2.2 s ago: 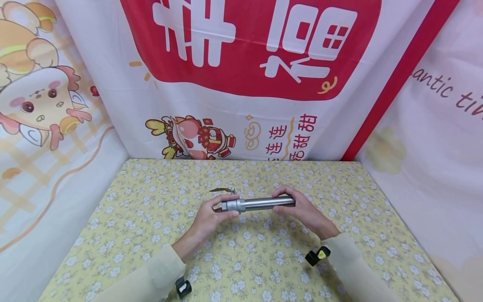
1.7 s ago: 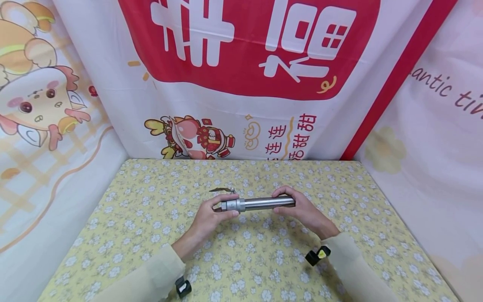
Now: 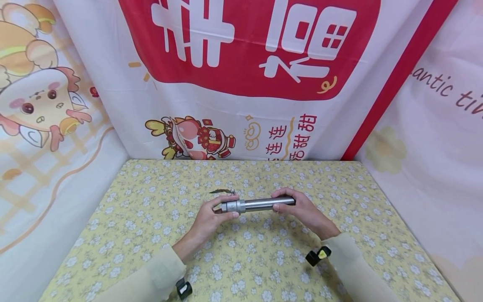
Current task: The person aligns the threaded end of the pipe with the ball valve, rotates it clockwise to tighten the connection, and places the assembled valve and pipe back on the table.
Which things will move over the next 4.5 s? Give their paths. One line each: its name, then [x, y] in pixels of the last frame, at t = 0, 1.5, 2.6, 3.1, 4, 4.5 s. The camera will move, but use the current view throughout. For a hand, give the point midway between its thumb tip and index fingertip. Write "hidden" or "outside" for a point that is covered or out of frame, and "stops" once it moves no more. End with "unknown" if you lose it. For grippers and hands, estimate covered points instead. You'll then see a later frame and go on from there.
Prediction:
metal ball valve with lever handle: [233, 206] [234, 207] [244, 199] [266, 186] [290, 183] [291, 186]
steel pipe: [269, 204] [271, 203] [274, 199] [293, 186] [316, 184] [315, 189]
left hand: [235, 205] [236, 207] [247, 200] [266, 187] [288, 183] [289, 186]
right hand: [268, 201] [270, 201] [277, 200] [297, 189] [319, 188] [318, 194]

